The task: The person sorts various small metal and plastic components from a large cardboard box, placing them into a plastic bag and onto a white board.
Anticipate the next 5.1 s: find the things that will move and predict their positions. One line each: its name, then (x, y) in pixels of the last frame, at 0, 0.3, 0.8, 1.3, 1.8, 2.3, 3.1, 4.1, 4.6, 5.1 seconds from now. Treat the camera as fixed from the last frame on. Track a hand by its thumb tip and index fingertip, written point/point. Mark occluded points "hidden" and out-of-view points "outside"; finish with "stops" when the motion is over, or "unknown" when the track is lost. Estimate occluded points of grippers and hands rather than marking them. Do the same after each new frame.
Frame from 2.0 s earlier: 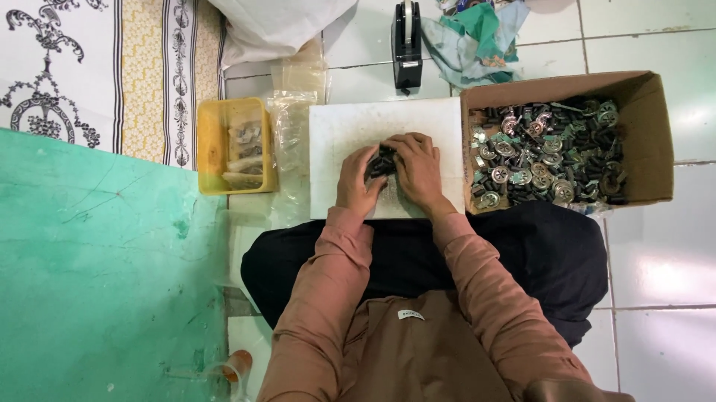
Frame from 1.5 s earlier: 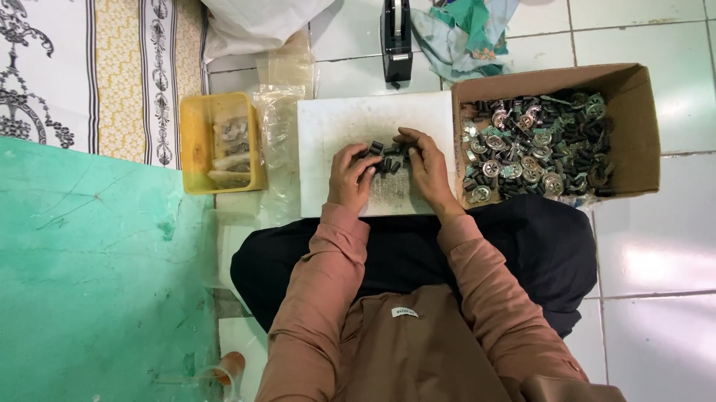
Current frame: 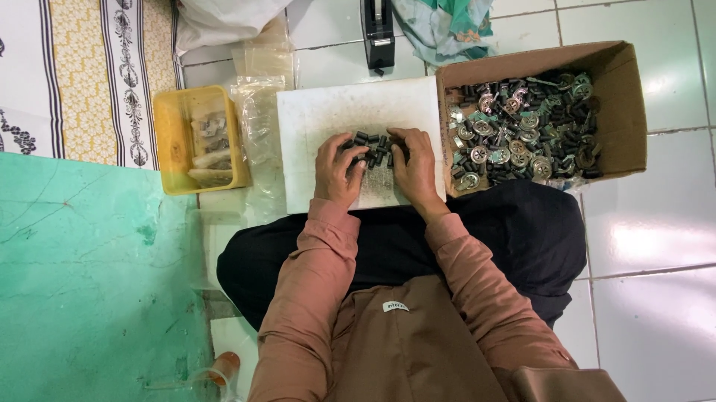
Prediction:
left hand: (363, 160)/(369, 148) (364, 160)/(368, 150) (363, 156)/(356, 159) (367, 165)/(355, 152) (502, 174)/(521, 145) (490, 154)/(505, 126) (485, 115)/(487, 117) (504, 118)/(508, 107) (503, 177)/(506, 174) (496, 125)/(499, 117)
right hand: (393, 145)/(387, 129) (393, 147)/(386, 132) (395, 152)/(390, 137) (408, 154)/(413, 131) (533, 144)/(554, 127) (508, 155)/(514, 139) (544, 120)/(529, 119) (563, 123)/(556, 115) (579, 128)/(570, 124) (579, 136)/(569, 123)

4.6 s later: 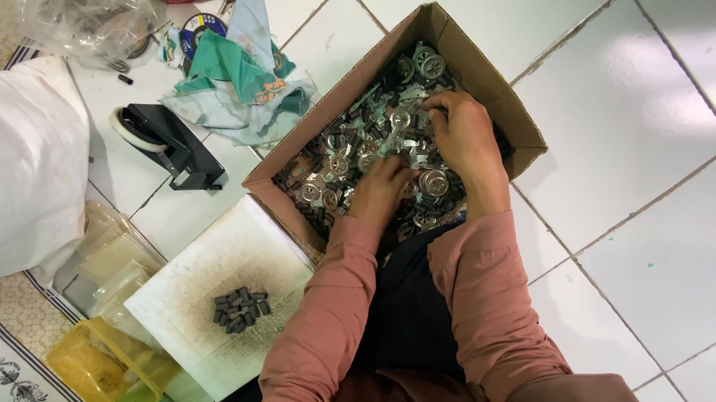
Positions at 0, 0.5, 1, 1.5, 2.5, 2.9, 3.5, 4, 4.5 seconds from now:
handful of small black cylinders: hidden (363, 156) (323, 150) (317, 148) (327, 150) (350, 146) (358, 141) stops
left hand: (408, 180)/(410, 174) (354, 150)/(354, 133) (303, 145)/(305, 128) (301, 142)/(300, 125) (310, 139)/(315, 122) (331, 136)/(342, 118) (340, 134)/(355, 116) stops
right hand: (435, 111)/(426, 104) (442, 117)/(423, 106) (372, 172)/(361, 133) (398, 144)/(391, 126) (371, 177)/(361, 162) (366, 140)/(350, 128) (376, 129)/(362, 117) (373, 137)/(362, 119) (372, 134)/(361, 115)

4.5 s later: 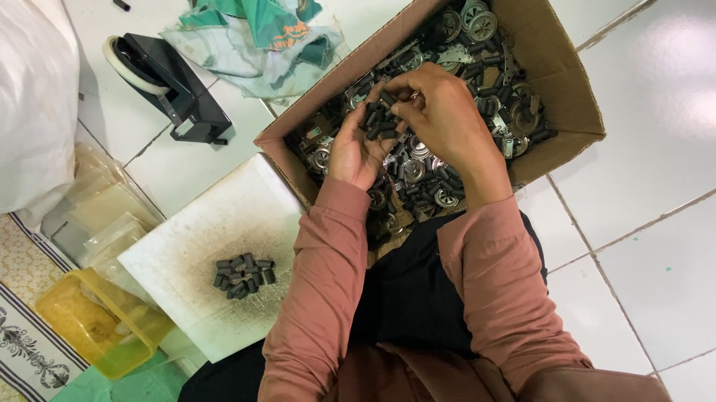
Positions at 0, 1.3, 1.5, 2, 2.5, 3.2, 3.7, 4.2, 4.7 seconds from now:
handful of small black cylinders: (380, 117) (390, 109) (391, 111) (387, 116) (383, 115) (349, 303) (291, 356) (271, 304) (261, 299)
left hand: (361, 106)/(381, 88) (369, 107)/(385, 88) (369, 109)/(386, 95) (365, 107)/(380, 99) (362, 109)/(379, 97) (338, 282)/(349, 267) (279, 335)/(282, 308) (254, 307)/(255, 287) (244, 299)/(245, 279)
right hand: (400, 111)/(391, 89) (387, 127)/(383, 95) (395, 122)/(387, 99) (392, 119)/(384, 98) (387, 126)/(378, 99) (346, 355)/(326, 308) (284, 389)/(265, 378) (265, 335)/(249, 323) (265, 276)/(233, 270)

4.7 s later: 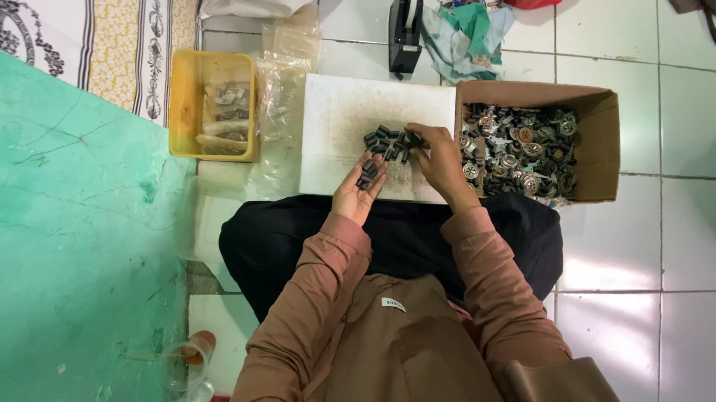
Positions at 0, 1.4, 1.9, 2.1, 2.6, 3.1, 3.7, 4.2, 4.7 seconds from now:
pile of small black cylinders: (388, 143) (388, 143) (388, 143) (388, 143) (388, 143) (388, 143) (388, 143) (388, 143) (409, 141)
handful of small black cylinders: (367, 174) (394, 180) (392, 150) (390, 143) (390, 142) (370, 139) hidden hidden hidden
left hand: (359, 164)/(369, 152) (385, 169)/(390, 160) (391, 139)/(392, 130) (386, 127)/(388, 119) (382, 128)/(388, 115) (359, 137)/(364, 119) (371, 138)/(387, 116) (386, 164)/(374, 126) (404, 158)/(409, 112)
right hand: (414, 151)/(408, 129) (404, 176)/(402, 163) (421, 151)/(423, 142) (419, 152)/(423, 142) (414, 155)/(421, 144) (416, 157)/(422, 144) (416, 155)/(423, 143) (418, 150)/(436, 125) (402, 153)/(411, 110)

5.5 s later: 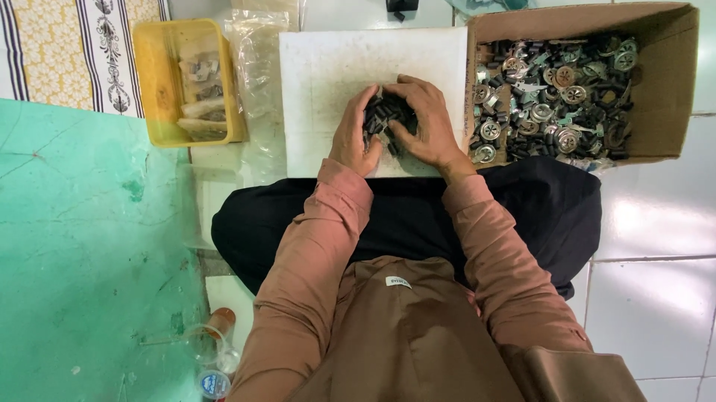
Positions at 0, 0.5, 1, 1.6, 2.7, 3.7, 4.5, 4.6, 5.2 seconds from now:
pile of small black cylinders: (387, 114) (415, 115) (388, 125) (381, 129) (374, 131) (375, 137) (372, 130) stops
left hand: (377, 127)/(375, 87) (424, 135)/(423, 88) (414, 131)/(407, 116) (398, 146)/(381, 94) (393, 138)/(388, 112) (388, 143)/(384, 98) (389, 142)/(385, 103) (389, 142)/(385, 103) (391, 142)/(376, 98)
right hand: (388, 124)/(385, 88) (426, 120)/(427, 82) (420, 130)/(423, 94) (412, 114)/(407, 86) (420, 110)/(423, 102) (383, 135)/(380, 119) (431, 110)/(429, 92) (433, 106)/(429, 89) (387, 102)/(383, 93)

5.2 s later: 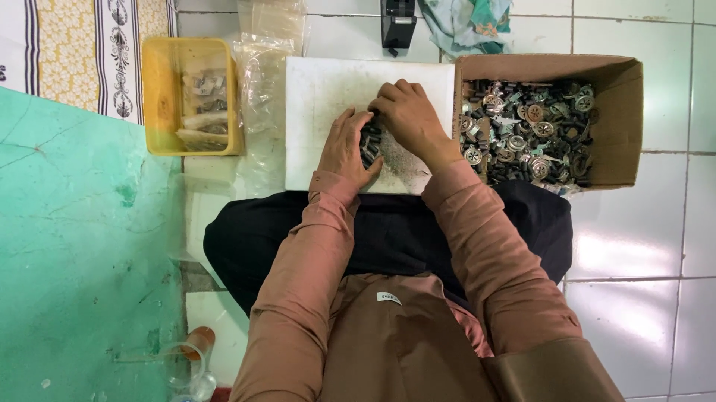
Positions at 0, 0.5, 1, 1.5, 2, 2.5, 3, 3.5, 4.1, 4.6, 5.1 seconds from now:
left hand: (383, 156)/(372, 113) (383, 155)/(374, 109) (383, 155)/(373, 109) (383, 154)/(370, 106) (385, 151)/(368, 105) (385, 153)/(370, 106) (383, 150)/(363, 102) stops
right hand: (381, 119)/(378, 110) (403, 129)/(404, 113) (406, 133)/(406, 127) (402, 136)/(402, 115) (382, 136)/(373, 121) (384, 141)/(379, 123) (389, 132)/(386, 122) (413, 125)/(408, 115) (376, 136)/(362, 116) (390, 132)/(385, 123) (387, 147)/(382, 128)

